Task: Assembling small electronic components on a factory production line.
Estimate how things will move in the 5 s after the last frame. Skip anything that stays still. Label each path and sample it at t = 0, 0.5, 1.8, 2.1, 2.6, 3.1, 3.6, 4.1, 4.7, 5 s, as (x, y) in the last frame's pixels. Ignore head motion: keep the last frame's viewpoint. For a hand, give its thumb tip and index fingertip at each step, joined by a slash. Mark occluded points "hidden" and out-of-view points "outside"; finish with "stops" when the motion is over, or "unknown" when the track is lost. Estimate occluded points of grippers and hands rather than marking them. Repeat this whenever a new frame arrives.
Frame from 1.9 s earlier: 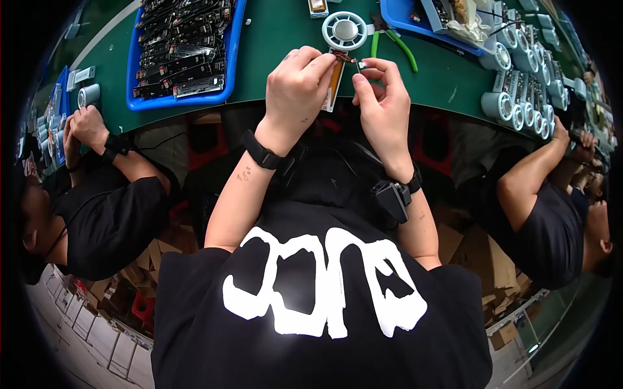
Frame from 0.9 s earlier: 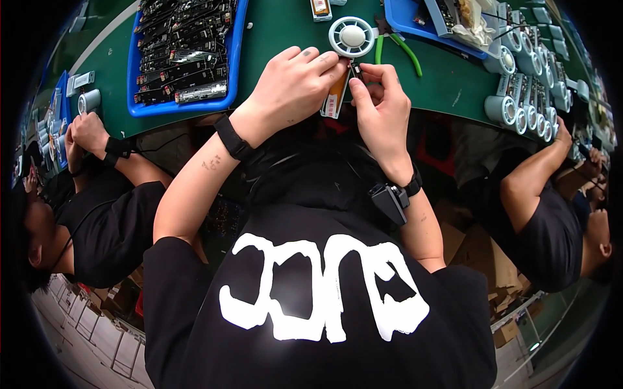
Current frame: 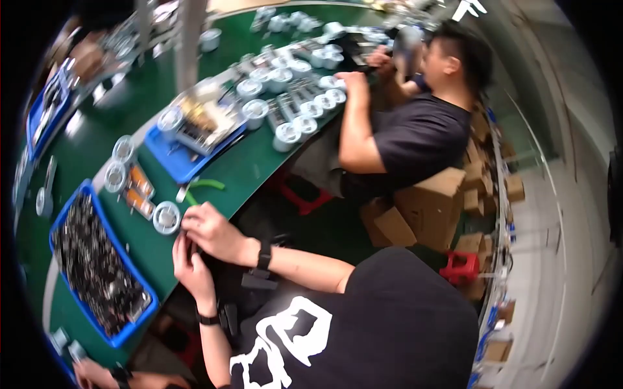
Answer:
light blue handheld fan housing: (175, 224) (180, 235) (32, 231) (30, 206) (34, 214) (29, 242) (29, 242) hidden hidden hidden
light blue handheld fan housing: hidden hidden hidden hidden hidden hidden (70, 315) (149, 231) (145, 241) (145, 240)
left hand: (191, 253)/(183, 233) (188, 246)/(181, 225) (115, 342)/(103, 346) (110, 329)/(100, 335) (112, 331)/(100, 337) (112, 329)/(101, 335) (110, 333)/(101, 334) (108, 330)/(99, 329) (123, 308)/(109, 301) (123, 309)/(110, 302)
right hand: (190, 235)/(187, 228) (189, 229)/(183, 220) (51, 199)/(52, 196) (45, 173)/(45, 161) (51, 179)/(50, 168) (70, 341)/(63, 322) (89, 310)/(85, 304) (168, 237)/(167, 230) (167, 244)/(157, 243) (161, 232)/(151, 230)

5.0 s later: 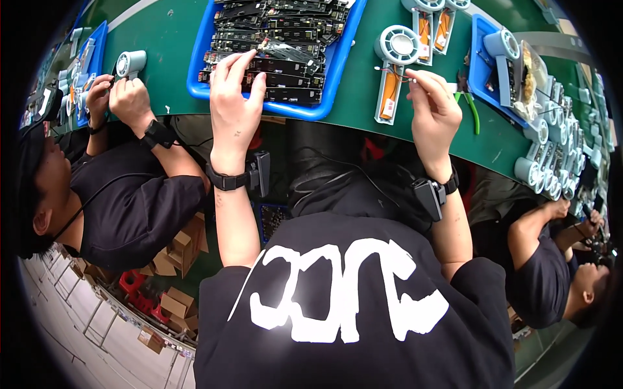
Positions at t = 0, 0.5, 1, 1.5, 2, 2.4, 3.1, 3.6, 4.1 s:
narrow black circuit board: (291, 95) (291, 95) (291, 95) (291, 95) (291, 95) (291, 95) (304, 103) (355, 120) (384, 136)
left hand: (261, 73)/(254, 52) (270, 72)/(265, 52) (393, 99)/(392, 93) (388, 95)/(389, 95) (381, 94)/(382, 94) (360, 114)/(361, 94) (299, 108)/(294, 100) (353, 109)/(348, 80) (380, 140)/(384, 101)
right hand: (410, 83)/(408, 69) (410, 86)/(408, 77) (400, 96)/(404, 89) (395, 101)/(400, 90) (397, 94)/(401, 86) (405, 81)/(405, 70) (398, 85)/(398, 73) (398, 84)/(396, 72) (413, 82)/(408, 72)

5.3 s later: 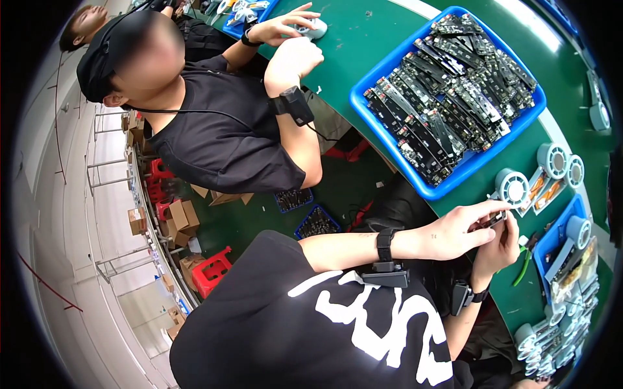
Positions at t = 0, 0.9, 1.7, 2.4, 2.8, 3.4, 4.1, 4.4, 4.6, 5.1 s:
narrow black circuit board: (493, 220) (478, 201) (475, 195) (475, 203) (474, 199) (479, 205) (482, 206) (481, 217) (487, 224) (495, 251)
left hand: (488, 235)/(505, 210) (477, 209)/(488, 183) (475, 205)/(485, 177) (474, 212)/(488, 190) (472, 205)/(488, 187) (469, 205)/(493, 193) (474, 213)/(494, 197) (479, 226)/(491, 203) (480, 225)/(497, 207) (473, 222)/(490, 208)
right hand: (501, 216)/(509, 208) (487, 209)/(493, 205) (498, 210)/(505, 205) (489, 206)/(496, 201) (489, 202)/(494, 198) (490, 208)/(498, 203) (491, 208)/(498, 203) (495, 212)/(504, 209) (490, 227)/(508, 218) (501, 237)/(516, 220)

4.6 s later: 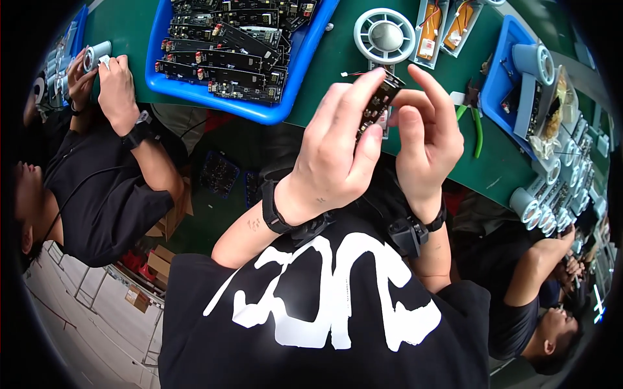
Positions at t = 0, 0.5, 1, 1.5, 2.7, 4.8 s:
narrow black circuit board: (380, 103) (421, 130) (424, 130) (424, 125) (423, 125) (423, 120)
left hand: (369, 110)/(377, 74) (365, 109)/(373, 80) (401, 96)/(414, 84) (402, 95)/(422, 83) (407, 90)/(419, 70) (403, 89)/(409, 77)
right hand: (388, 104)/(409, 79) (417, 108)/(430, 77) (428, 111)/(424, 82) stops

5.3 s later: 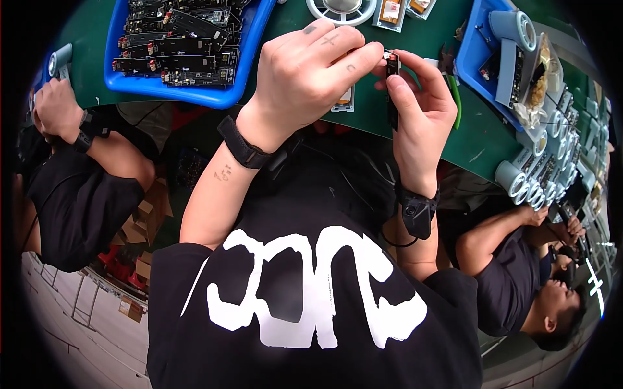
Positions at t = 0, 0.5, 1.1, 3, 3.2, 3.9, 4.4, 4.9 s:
narrow black circuit board: (393, 89) (392, 85) (394, 72) (387, 70) (385, 72) (377, 68) stops
left hand: (368, 60)/(375, 49) (349, 62)/(379, 46) (352, 70)/(383, 50) (358, 66)/(375, 52) (354, 65)/(375, 52) (364, 67)/(368, 51) (360, 70)/(367, 56) (365, 72)/(364, 57)
right hand: (390, 77)/(393, 50) (389, 80)/(395, 53) (386, 85)/(396, 60) (379, 86)/(386, 61) (376, 85)/(383, 58) (372, 83)/(376, 56) (371, 89)/(373, 62) (370, 90)/(370, 61)

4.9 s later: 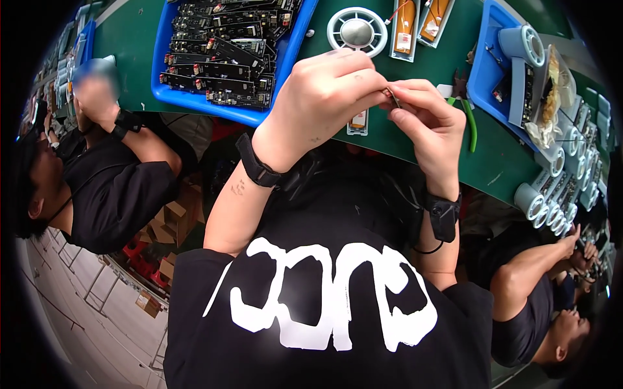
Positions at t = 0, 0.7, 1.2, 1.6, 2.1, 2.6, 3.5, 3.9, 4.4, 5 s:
narrow black circuit board: (394, 99) (410, 104) (405, 103) (408, 88) (408, 89) (402, 86) (393, 79) (429, 97) (422, 93) (394, 71)
left hand: (383, 100)/(380, 87) (356, 74)/(352, 53) (373, 75)/(373, 64) (382, 77)/(381, 70) (387, 81)/(384, 73) (386, 83)/(379, 76) (380, 78)/(369, 72) (390, 98)/(392, 88) (384, 72)/(378, 64) (371, 73)/(372, 64)
right hand: (389, 116)/(388, 89) (409, 85)/(414, 62) (404, 83)/(411, 60) (397, 94)/(410, 70) (398, 96)/(411, 73) (394, 95)/(401, 73) (393, 88)/(393, 67) (420, 95)/(423, 76) (424, 75)/(424, 56) (393, 84)/(402, 55)

